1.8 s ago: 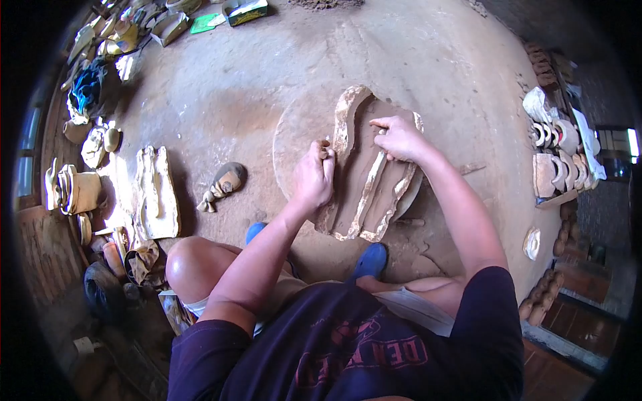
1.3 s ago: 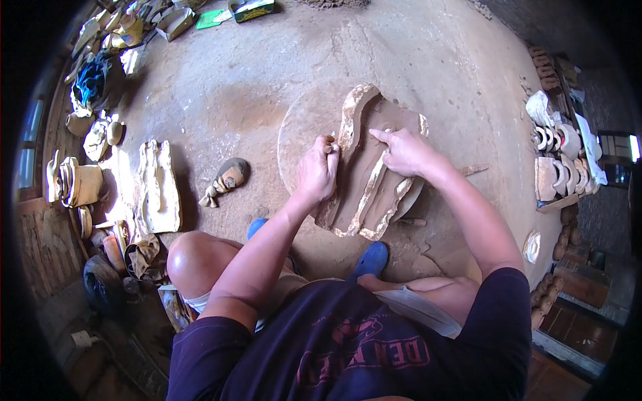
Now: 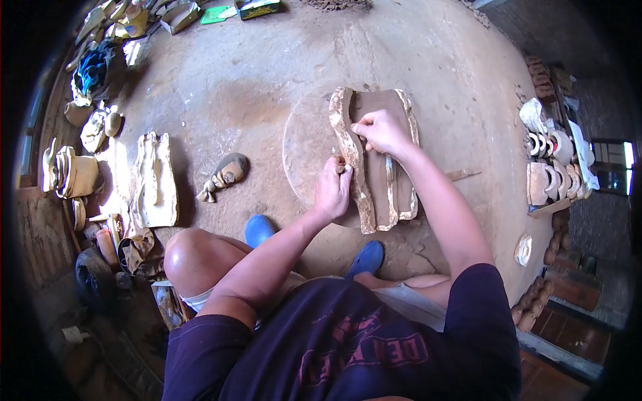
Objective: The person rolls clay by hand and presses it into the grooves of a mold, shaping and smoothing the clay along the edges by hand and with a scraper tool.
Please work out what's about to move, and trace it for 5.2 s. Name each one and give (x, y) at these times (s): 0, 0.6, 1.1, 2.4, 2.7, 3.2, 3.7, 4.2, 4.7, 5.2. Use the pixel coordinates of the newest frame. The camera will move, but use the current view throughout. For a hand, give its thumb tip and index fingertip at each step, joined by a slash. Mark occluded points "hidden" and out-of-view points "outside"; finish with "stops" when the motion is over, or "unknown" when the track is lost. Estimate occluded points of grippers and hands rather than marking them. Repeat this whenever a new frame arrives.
grooved plaster mold lined with clay: (378, 158) (379, 157) (380, 162) (383, 164) (381, 162) (374, 159) (369, 154) (359, 149) (358, 142) (362, 148)
round turntable: (351, 156) (356, 158) (359, 162) (359, 162) (360, 155) (371, 161) (371, 162) (366, 158) stops
lump of brown clay: (340, 164) (339, 164) (336, 156) (337, 167) (336, 163) (382, 188) (379, 213) (297, 116) (311, 122) (298, 133)
left hand: (348, 168)/(343, 162) (348, 166)/(343, 162) (342, 157)/(338, 157) (351, 174)/(343, 173) (341, 169)/(335, 155) (380, 183)/(374, 189) (388, 195)/(387, 212) (306, 117)/(299, 117) (318, 123)/(304, 106) (312, 133)/(287, 120)
right hand: (354, 129)/(358, 133) (363, 170)/(364, 180) (362, 218)/(364, 222) (389, 182)/(388, 174) (384, 183)/(383, 168) (383, 202)/(389, 190) (387, 216)/(391, 207) (396, 162)/(397, 154) (386, 170)/(386, 165) (397, 183)/(395, 167)

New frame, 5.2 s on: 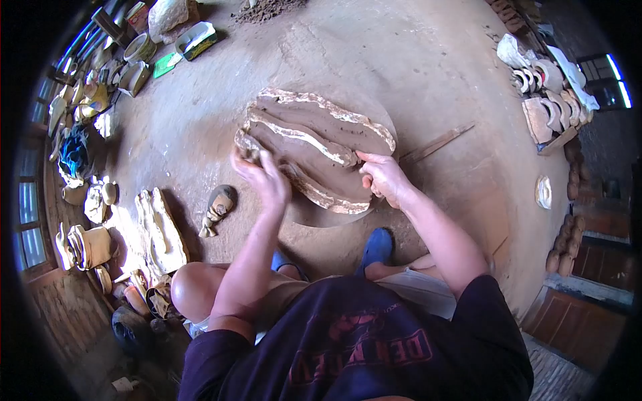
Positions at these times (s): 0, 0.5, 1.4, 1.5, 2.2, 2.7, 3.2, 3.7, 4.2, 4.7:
grooved plaster mold lined with clay: (316, 147) (315, 152) (322, 158) (321, 158) (322, 164) (324, 166) (332, 163) (336, 157) stops
lump of brown clay: (250, 155) (239, 172) (252, 160) (253, 161) (255, 175) (266, 181) (284, 188) (301, 193) (310, 193) (337, 237)
left hand: (261, 151)/(237, 148) (250, 165)/(239, 168) (258, 157)/(255, 157) (258, 159)/(256, 159) (267, 169)/(265, 171) (283, 181)/(281, 182) (298, 192)/(292, 191) (319, 196)/(315, 193) (330, 199)/(323, 193) (336, 225)/(340, 231)
right hand: (363, 170)/(360, 153) (344, 178)/(367, 156) (354, 145)/(351, 119) (355, 146)/(350, 119) (348, 155)/(328, 128) (338, 185)/(322, 150) (350, 226)/(330, 191) (326, 183)/(331, 185) (349, 208)/(352, 208) (361, 243)/(364, 237)

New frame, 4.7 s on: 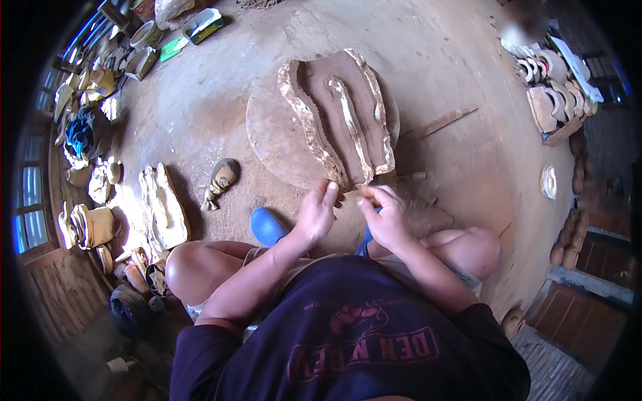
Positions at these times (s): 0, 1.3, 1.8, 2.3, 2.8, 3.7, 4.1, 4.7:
grooved plaster mold lined with clay: (339, 117) (330, 117) (338, 115) (337, 118) (337, 117) (333, 119) (316, 120) (310, 125)
round turntable: (323, 124) (323, 124) (323, 124) (321, 120) (319, 120) (314, 119) (308, 121) (316, 124)
lump of brown clay: (336, 197) (290, 150) (295, 143) (298, 140) (299, 138) (293, 130) (303, 149) (316, 176)
light blue scraper: hidden (390, 119) (394, 110) (361, 67) (329, 72) (337, 120) (332, 154) hidden
left hand: (335, 184)/(339, 193) (297, 156)/(286, 140) (301, 152)/(293, 135) (303, 147)/(298, 137) (305, 144)/(295, 136) (298, 137)/(289, 130) (323, 140)/(322, 144) (324, 169)/(333, 175)
right hand: (360, 202)/(363, 197) (378, 121)/(379, 125) (393, 111)/(393, 113) (361, 68)/(363, 60) (338, 71)/(333, 67) (337, 119)/(330, 116) (329, 147)/(325, 124) (366, 118)/(366, 114)

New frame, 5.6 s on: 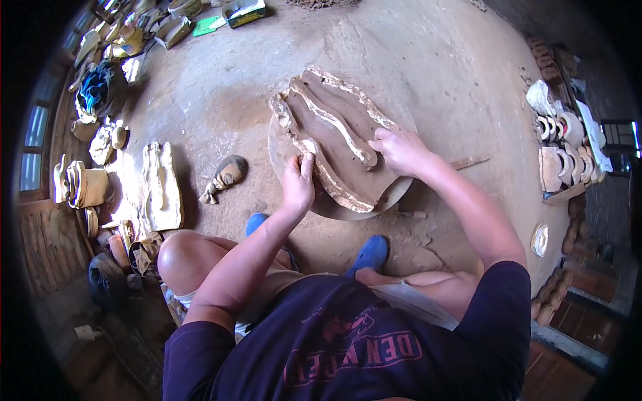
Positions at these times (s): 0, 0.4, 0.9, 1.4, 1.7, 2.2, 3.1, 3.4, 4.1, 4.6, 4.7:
grooved plaster mold lined with clay: (336, 138) (342, 140) (337, 145) (365, 145) (365, 145) (357, 143) (343, 134) (339, 134) (331, 131) stops
lump of brown clay: (301, 160) (308, 171) (355, 207) (469, 232) (514, 243) (437, 266) (448, 275) (445, 275) (456, 274) (455, 279) (450, 278)
left hand: (309, 154)/(311, 158) (318, 162)/(322, 171) (355, 187)/(358, 203) (388, 198)/(384, 202) (326, 110)/(310, 111) (319, 114)/(310, 121) (305, 108)/(299, 107) (302, 112)/(294, 106) (296, 114)/(288, 107) (300, 114)/(288, 114) (302, 115)/(292, 114)
right hand: (380, 149)/(379, 148) (387, 161)/(388, 162) (381, 164)/(380, 165) (409, 221)/(415, 211) (522, 239)/(517, 235) (440, 267)/(439, 277) (445, 276)/(457, 276) (434, 275)/(451, 271) (454, 274)/(462, 276) (456, 279)/(462, 287) (443, 283)/(452, 286)

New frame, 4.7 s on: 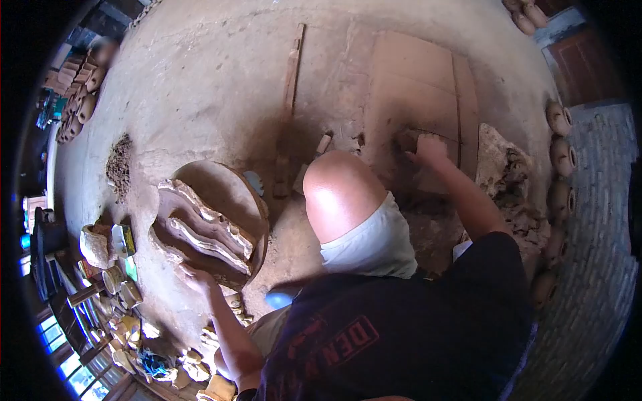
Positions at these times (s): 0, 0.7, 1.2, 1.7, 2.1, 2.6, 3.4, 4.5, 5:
grooved plaster mold lined with clay: (202, 233) (202, 235) (208, 230) (186, 252) (186, 252) (186, 252) (186, 252) (186, 252) (194, 243)
lump of brown clay: (407, 140) hidden hidden hidden (217, 330) (205, 331) (187, 314) (195, 274) (183, 275)
left hand: (181, 263)/(185, 261) (182, 268)/(191, 262) (188, 265)/(196, 263) (164, 277)/(171, 252) (177, 304)/(175, 262) (161, 335)/(148, 278) (162, 328)/(153, 278) (185, 262)/(200, 263) (181, 272)/(179, 270)
right hand: (408, 153)/(422, 140) (413, 142)/(418, 148) (410, 149)/(414, 145) (231, 170)/(249, 151) (214, 371)/(169, 315) (185, 333)/(161, 282) (169, 317)/(154, 279) (189, 274)/(185, 265) (164, 222)/(166, 214)

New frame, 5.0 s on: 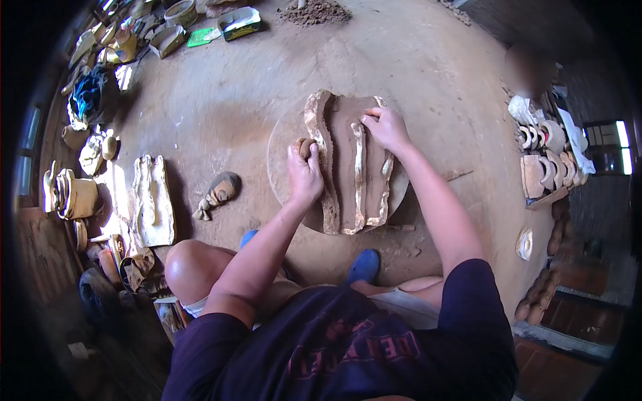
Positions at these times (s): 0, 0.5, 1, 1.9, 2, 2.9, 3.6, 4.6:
right hand: (364, 118)/(365, 115) (354, 122)/(359, 123) (359, 129)/(364, 137) (366, 151)/(367, 158) (365, 157)/(370, 158) (371, 179)/(376, 179) (378, 210)/(377, 201) (380, 192)/(383, 191)

